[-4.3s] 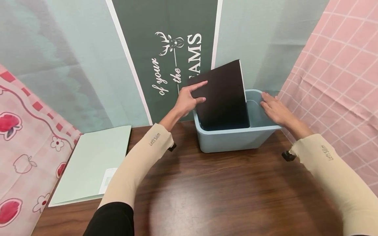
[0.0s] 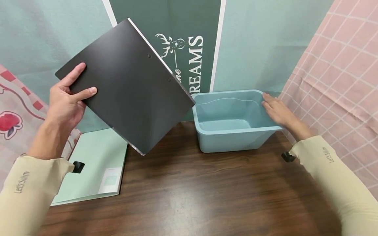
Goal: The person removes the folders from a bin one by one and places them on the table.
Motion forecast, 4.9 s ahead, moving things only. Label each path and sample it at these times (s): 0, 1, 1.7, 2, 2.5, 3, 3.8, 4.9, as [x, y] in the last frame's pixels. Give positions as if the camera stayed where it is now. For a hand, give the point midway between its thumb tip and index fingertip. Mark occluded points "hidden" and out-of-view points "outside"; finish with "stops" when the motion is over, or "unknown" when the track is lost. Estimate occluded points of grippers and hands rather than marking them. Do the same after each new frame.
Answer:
black folder: [129, 87] [144, 131] [155, 142] [158, 145] [161, 151] [163, 154] stops
left hand: [90, 76] [118, 107] [136, 115] [140, 119] [145, 126] [149, 131] [150, 132] [147, 131]

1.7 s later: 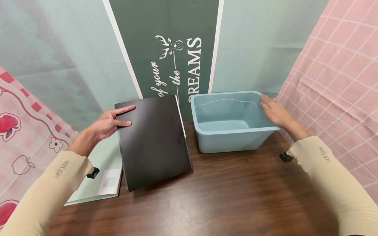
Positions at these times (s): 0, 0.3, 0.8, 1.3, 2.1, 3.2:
black folder: [154, 141] [157, 145] [160, 151] [162, 154] stops
left hand: [135, 115] [140, 119] [144, 126] [148, 131] [149, 133] [146, 132]

